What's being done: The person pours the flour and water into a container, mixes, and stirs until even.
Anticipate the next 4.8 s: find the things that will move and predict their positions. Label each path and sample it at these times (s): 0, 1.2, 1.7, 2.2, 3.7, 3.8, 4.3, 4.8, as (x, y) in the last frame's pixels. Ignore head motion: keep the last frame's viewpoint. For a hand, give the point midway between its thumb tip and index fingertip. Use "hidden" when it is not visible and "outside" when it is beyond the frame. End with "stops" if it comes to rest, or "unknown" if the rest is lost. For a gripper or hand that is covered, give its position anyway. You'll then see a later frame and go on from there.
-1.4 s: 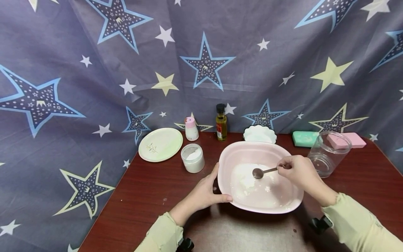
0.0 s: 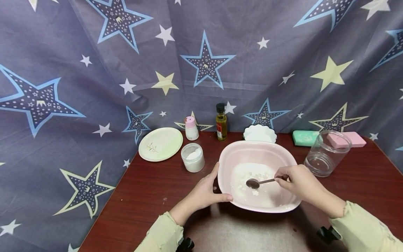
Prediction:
brown spoon: (265, 181) (264, 173) (267, 182) (257, 183) (274, 191) (271, 191) (254, 186) (253, 176)
right hand: (272, 179) (269, 175) (273, 182) (263, 184) (281, 189) (278, 190) (261, 186) (260, 177)

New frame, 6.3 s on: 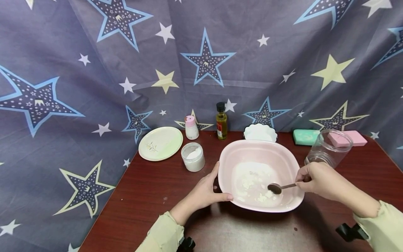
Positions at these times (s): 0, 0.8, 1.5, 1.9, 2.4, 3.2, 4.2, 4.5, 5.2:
brown spoon: (286, 186) (264, 193) (253, 179) (262, 172) (276, 169) (288, 182) (260, 190) (253, 185) (254, 174)
right hand: (292, 186) (272, 191) (260, 181) (269, 174) (282, 171) (292, 181) (268, 189) (261, 186) (259, 178)

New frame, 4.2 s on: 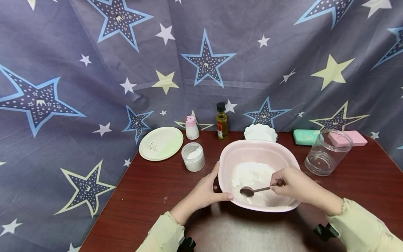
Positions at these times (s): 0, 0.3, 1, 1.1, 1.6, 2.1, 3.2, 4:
brown spoon: (259, 190) (253, 185) (254, 174) (255, 173) (268, 170) (282, 173) (273, 190) (254, 178)
right hand: (268, 188) (260, 186) (259, 177) (261, 176) (273, 173) (287, 176) (283, 190) (262, 181)

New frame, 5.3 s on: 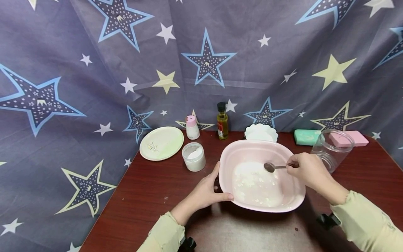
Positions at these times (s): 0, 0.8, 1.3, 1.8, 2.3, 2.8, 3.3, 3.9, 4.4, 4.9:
brown spoon: (280, 167) (285, 187) (268, 191) (254, 183) (256, 172) (267, 167) (281, 166) (287, 179) (281, 190) (261, 189)
right hand: (284, 168) (291, 184) (276, 188) (261, 181) (262, 171) (270, 166) (283, 167) (289, 178) (285, 186) (267, 187)

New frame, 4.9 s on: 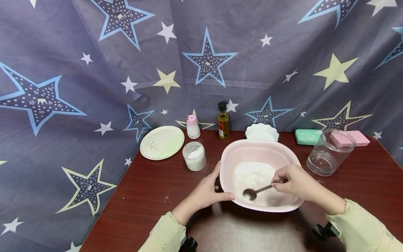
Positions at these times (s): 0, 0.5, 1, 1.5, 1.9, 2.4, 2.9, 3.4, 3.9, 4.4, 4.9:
brown spoon: (263, 189) (252, 180) (252, 170) (262, 167) (271, 173) (276, 188) (261, 192) (253, 185) (251, 174) (255, 167) (268, 167)
right hand: (268, 186) (258, 180) (258, 173) (267, 171) (277, 175) (283, 186) (271, 192) (260, 185) (257, 177) (260, 171) (274, 172)

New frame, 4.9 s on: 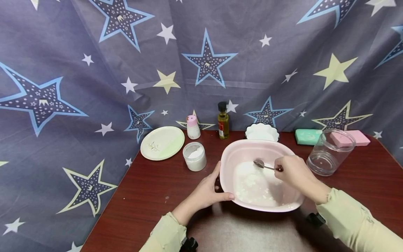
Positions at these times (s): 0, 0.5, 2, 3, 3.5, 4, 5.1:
brown spoon: (268, 167) (283, 173) (258, 191) (256, 170) (266, 168) (278, 175) (271, 195)
right hand: (273, 172) (289, 176) (267, 190) (263, 173) (273, 172) (286, 177) (281, 193)

